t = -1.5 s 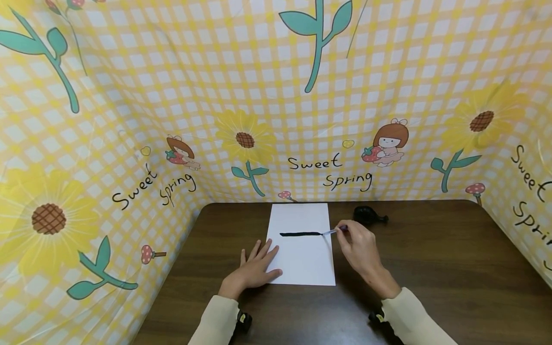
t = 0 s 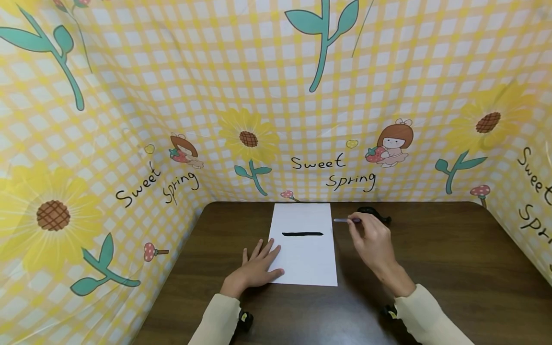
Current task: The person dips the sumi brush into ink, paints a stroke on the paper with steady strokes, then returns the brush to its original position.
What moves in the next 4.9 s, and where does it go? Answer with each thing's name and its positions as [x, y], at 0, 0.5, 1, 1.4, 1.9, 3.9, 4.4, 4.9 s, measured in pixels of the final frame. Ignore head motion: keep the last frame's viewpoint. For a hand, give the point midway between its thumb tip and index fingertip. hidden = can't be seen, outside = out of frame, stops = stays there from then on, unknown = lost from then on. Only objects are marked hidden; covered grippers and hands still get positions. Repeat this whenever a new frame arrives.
slim dark sumi brush: [348, 220] [352, 216] [358, 212] [365, 210] [374, 208] [393, 206] [392, 210] [390, 215]
right hand: [339, 218] [343, 214] [348, 209] [355, 208] [366, 206] [379, 205] [376, 209] [375, 219]

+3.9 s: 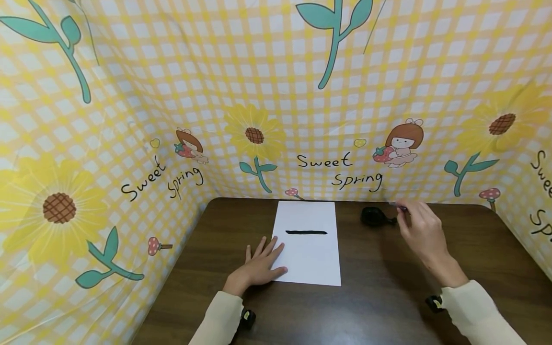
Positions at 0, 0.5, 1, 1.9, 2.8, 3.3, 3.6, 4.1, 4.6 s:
slim dark sumi brush: [401, 207] [400, 211] [398, 216] [392, 221] [391, 230] [389, 233] [388, 235] stops
right hand: [386, 206] [383, 210] [382, 220] [374, 231] [375, 242] [375, 246] stops

